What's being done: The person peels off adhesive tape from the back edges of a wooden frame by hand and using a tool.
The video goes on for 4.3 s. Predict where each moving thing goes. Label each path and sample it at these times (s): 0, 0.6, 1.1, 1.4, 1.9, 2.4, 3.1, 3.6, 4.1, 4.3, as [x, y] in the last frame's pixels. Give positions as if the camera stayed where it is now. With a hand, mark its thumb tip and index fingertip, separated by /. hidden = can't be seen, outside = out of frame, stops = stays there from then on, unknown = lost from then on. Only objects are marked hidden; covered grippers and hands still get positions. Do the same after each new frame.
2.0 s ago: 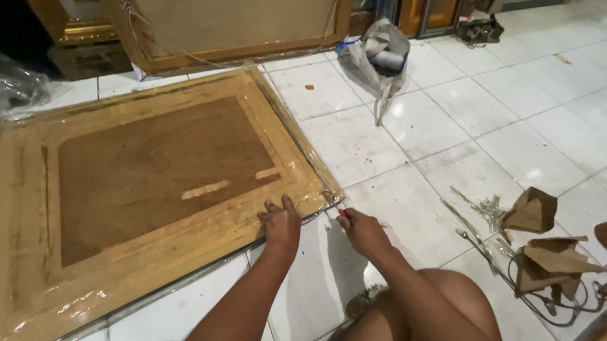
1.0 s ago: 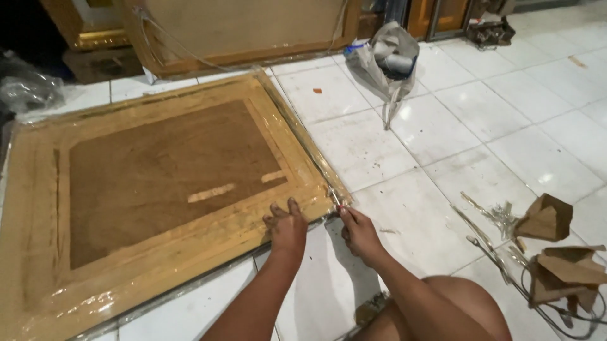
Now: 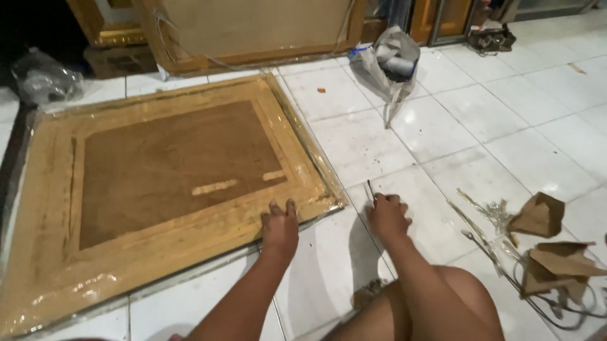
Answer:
screwdriver with red and clear handle: [374, 201] hidden hidden hidden [380, 213] stops
crumpled piece of clear tape: [333, 203] [335, 192] [338, 194] [346, 195] [504, 174] hidden hidden hidden hidden hidden
left hand: [289, 226]/[292, 202] [285, 231]/[287, 204] [284, 232]/[287, 204] [285, 231]/[287, 204] [283, 227]/[287, 207] [270, 226]/[276, 205] [281, 247]/[289, 211] [292, 247]/[307, 242] [276, 263]/[282, 239] [286, 261]/[280, 226]
right hand: [367, 209]/[376, 198] [337, 177]/[330, 179] [340, 179]/[332, 185] [354, 180]/[348, 184] [494, 171]/[505, 178] [456, 189]/[452, 189] [343, 192]/[339, 191] [354, 194]/[359, 194] [339, 195]/[339, 188] [340, 194]/[333, 194]

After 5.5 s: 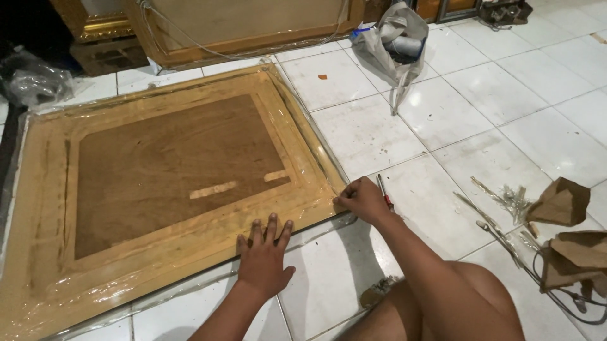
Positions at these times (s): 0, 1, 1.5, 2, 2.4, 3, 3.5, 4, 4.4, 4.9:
right hand: [334, 200]/[342, 206] [483, 179]/[475, 185] [347, 167]/[349, 171] [332, 193]/[329, 193] [329, 198]/[328, 197] [329, 188]/[333, 187] [327, 205]/[331, 196] [338, 206]/[339, 201] [324, 200]/[335, 196] [328, 194]/[332, 193]

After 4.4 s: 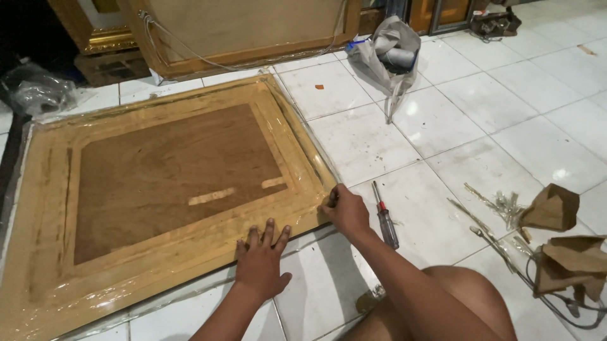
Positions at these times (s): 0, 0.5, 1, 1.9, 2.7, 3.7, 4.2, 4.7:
right hand: [322, 208]/[333, 203] [326, 202]/[330, 201] [332, 202]/[329, 203] [328, 197]/[329, 196] [325, 198]/[327, 198] [332, 209]/[332, 207] [331, 198]/[328, 200] [326, 202]/[327, 205]

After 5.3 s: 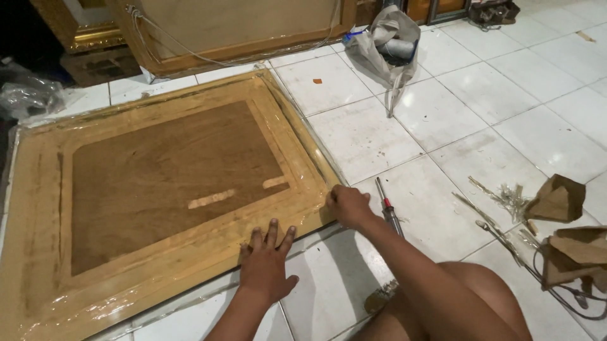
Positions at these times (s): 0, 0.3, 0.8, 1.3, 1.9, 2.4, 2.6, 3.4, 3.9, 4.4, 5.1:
right hand: [329, 200]/[329, 205] [332, 195]/[332, 202] [337, 198]/[332, 192] [331, 203]/[333, 191] [341, 195]/[339, 194] [331, 193]/[326, 190] [337, 193]/[335, 199] [337, 191]/[334, 194] [338, 203]/[335, 203] [338, 203]/[337, 203] [332, 194]/[339, 204]

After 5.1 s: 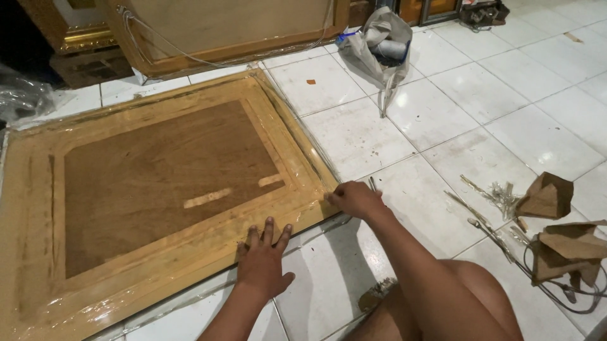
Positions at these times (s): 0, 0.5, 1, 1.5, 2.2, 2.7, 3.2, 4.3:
left hand: [294, 276]/[288, 226] [294, 276]/[288, 226] [295, 276]/[289, 226] [295, 276]/[288, 226] [295, 277]/[288, 226] [295, 276]/[289, 226] [295, 277]/[288, 226] [321, 205]/[320, 199]
right hand: [326, 194]/[333, 204] [326, 202]/[331, 210] [336, 199]/[336, 200] [327, 203]/[334, 200] [331, 203]/[325, 201] [335, 198]/[329, 204] [327, 200]/[330, 207] [341, 205]/[346, 203]

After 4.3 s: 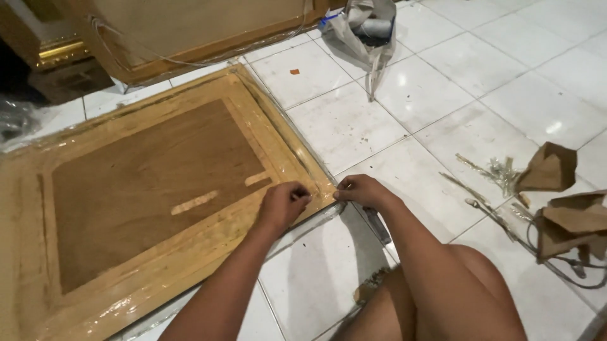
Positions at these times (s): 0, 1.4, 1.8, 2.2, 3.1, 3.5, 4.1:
left hand: [310, 201]/[310, 195] [312, 201]/[310, 195] [317, 197]/[312, 192] [313, 177]/[314, 169] [494, 149]/[495, 149] [357, 146]/[347, 166] [303, 204]/[301, 201]
right hand: [331, 199]/[338, 196] [335, 200]/[338, 196] [336, 201]/[339, 198] [335, 201]/[339, 199] [389, 204]/[394, 205] [338, 191]/[341, 191] [332, 201]/[327, 192]

